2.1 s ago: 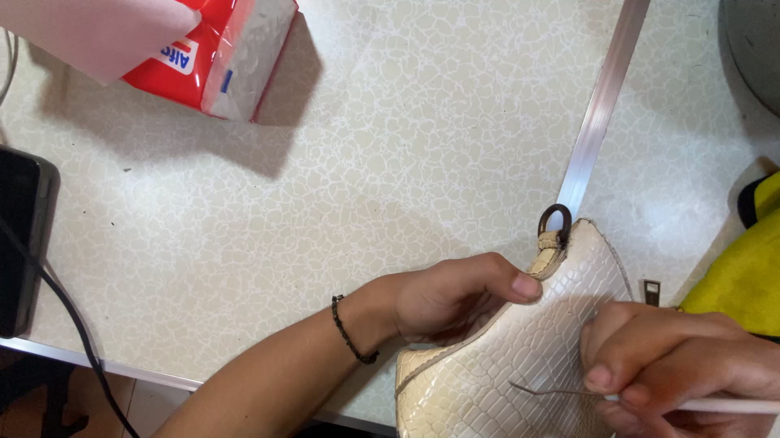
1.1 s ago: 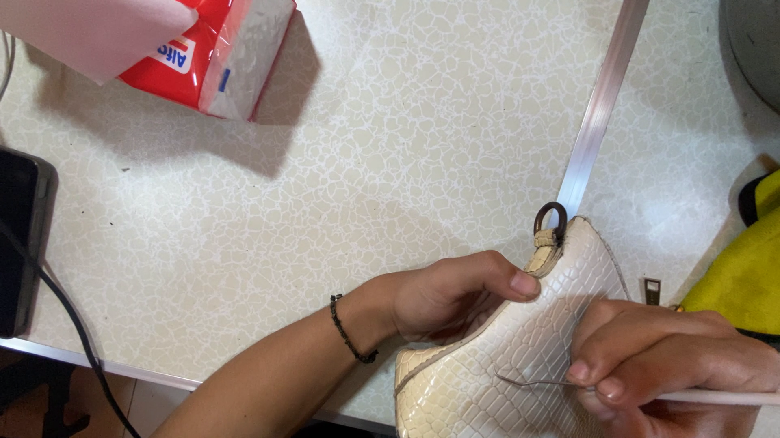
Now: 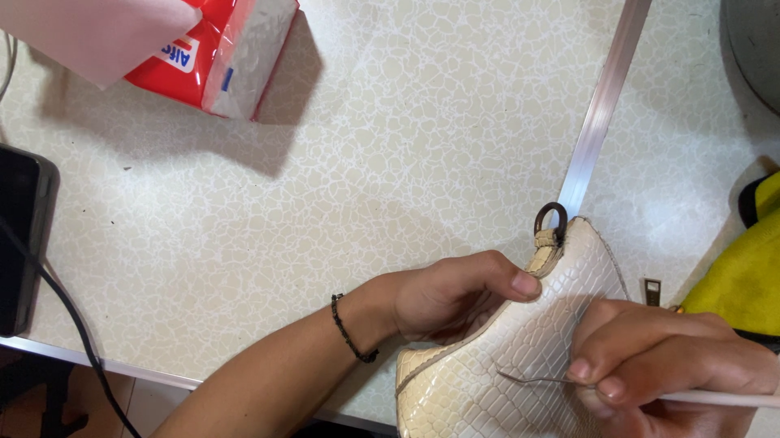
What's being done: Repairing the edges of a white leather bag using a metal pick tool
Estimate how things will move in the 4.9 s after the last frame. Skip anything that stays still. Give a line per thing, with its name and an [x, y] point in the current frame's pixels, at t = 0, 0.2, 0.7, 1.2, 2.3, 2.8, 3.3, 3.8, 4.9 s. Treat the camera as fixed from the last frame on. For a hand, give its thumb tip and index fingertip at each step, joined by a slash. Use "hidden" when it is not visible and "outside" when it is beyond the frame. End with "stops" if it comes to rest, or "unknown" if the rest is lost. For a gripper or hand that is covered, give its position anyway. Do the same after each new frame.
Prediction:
right hand: [593, 401]/[605, 398] [599, 404]/[609, 404] [596, 406]/[607, 401] [594, 403]/[607, 396] [588, 395]/[611, 398] [593, 395]/[610, 398] [592, 402]/[611, 400] [597, 407]/[605, 400] [589, 392]/[623, 384]

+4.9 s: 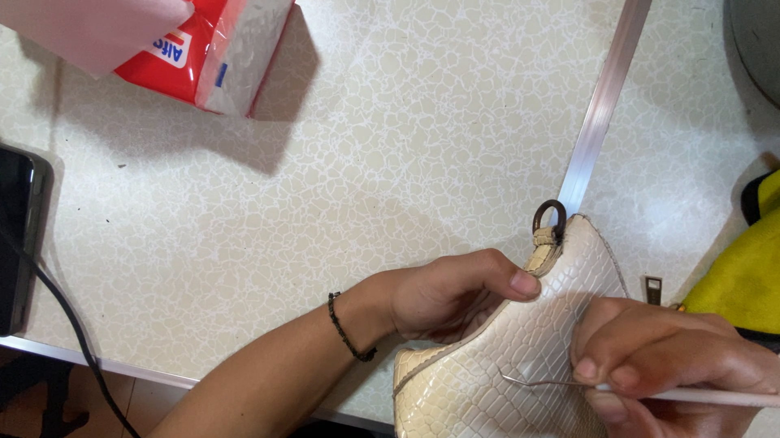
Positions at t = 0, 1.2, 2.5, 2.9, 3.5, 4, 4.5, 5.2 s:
metal pick tool with white handle: [656, 392] [651, 391] [665, 367] [653, 309] stops
left hand: [527, 290]/[558, 340] [527, 288]/[557, 341] [531, 285]/[573, 333] [523, 278]/[567, 328] stops
right hand: [589, 393]/[624, 385] [592, 394]/[612, 395] [626, 379]/[713, 318] [591, 336]/[669, 315] [593, 339]/[664, 315] [594, 343]/[662, 316] stops

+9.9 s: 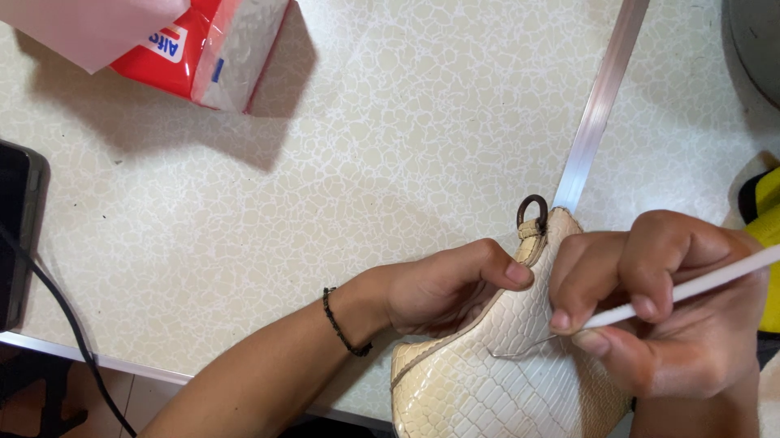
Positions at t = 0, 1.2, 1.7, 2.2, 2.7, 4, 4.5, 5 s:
white croc-pattern leather bag: [516, 348] [516, 348] [515, 349] [514, 349] [511, 349] [511, 349] [511, 348] [534, 358]
metal pick tool with white handle: [643, 305] [646, 278] [671, 259] [639, 277] [636, 275] [635, 275] [635, 274] [673, 318]
left hand: [519, 275]/[563, 318] [519, 276]/[562, 316] [516, 303]/[527, 335] [513, 289]/[553, 315] [510, 286]/[547, 317] [509, 289]/[546, 319] [509, 287]/[547, 318] [507, 358]/[520, 368]
right hand: [585, 336]/[651, 309] [593, 316]/[648, 274] [636, 289]/[676, 243] [574, 314]/[633, 295] [567, 315]/[627, 296] [570, 316]/[628, 300] [568, 316]/[628, 296] [645, 350]/[670, 312]

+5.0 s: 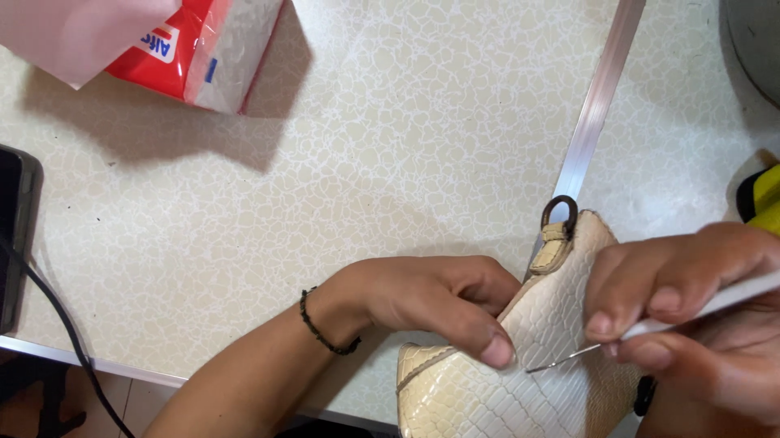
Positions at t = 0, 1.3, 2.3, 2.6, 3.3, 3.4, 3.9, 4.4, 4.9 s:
white croc-pattern leather bag: [530, 359] [511, 375] [494, 371] [497, 370] [501, 371] stops
metal pick tool with white handle: [670, 318] [671, 396] [658, 375] [653, 372] [654, 376] [655, 372] [656, 374] stops
left hand: [503, 359]/[517, 369] [514, 362]/[491, 343] [488, 325]/[457, 312] [483, 331]/[462, 315] stops
right hand: [641, 351]/[667, 312] [605, 391]/[607, 389] [600, 374]/[593, 376] [594, 364]/[595, 372] [597, 372]/[593, 376] [598, 368]/[594, 373] [601, 369]/[594, 371] [598, 369]/[593, 378] [601, 371]/[596, 380]

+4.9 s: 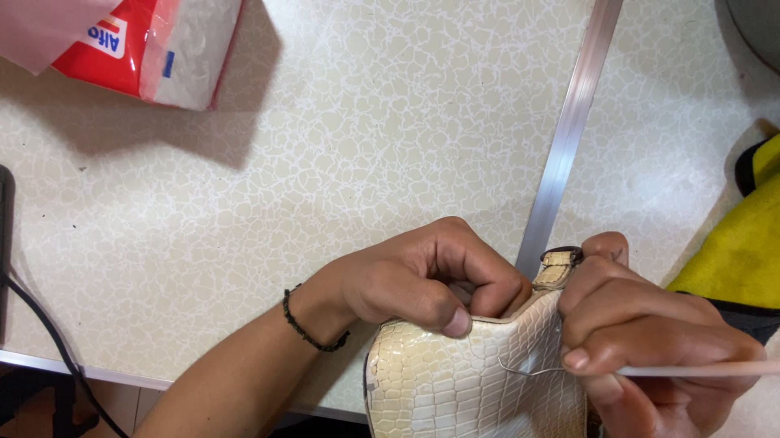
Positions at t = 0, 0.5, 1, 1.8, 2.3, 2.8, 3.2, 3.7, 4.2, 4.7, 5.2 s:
metal pick tool with white handle: [647, 371] [647, 375] [633, 402] [648, 387] [646, 387] [646, 385] stops
right hand: [586, 366]/[583, 375] [587, 365]/[579, 369] [553, 386]/[554, 372] [598, 398]/[561, 361] [596, 398]/[562, 365] [594, 396]/[560, 363] stops

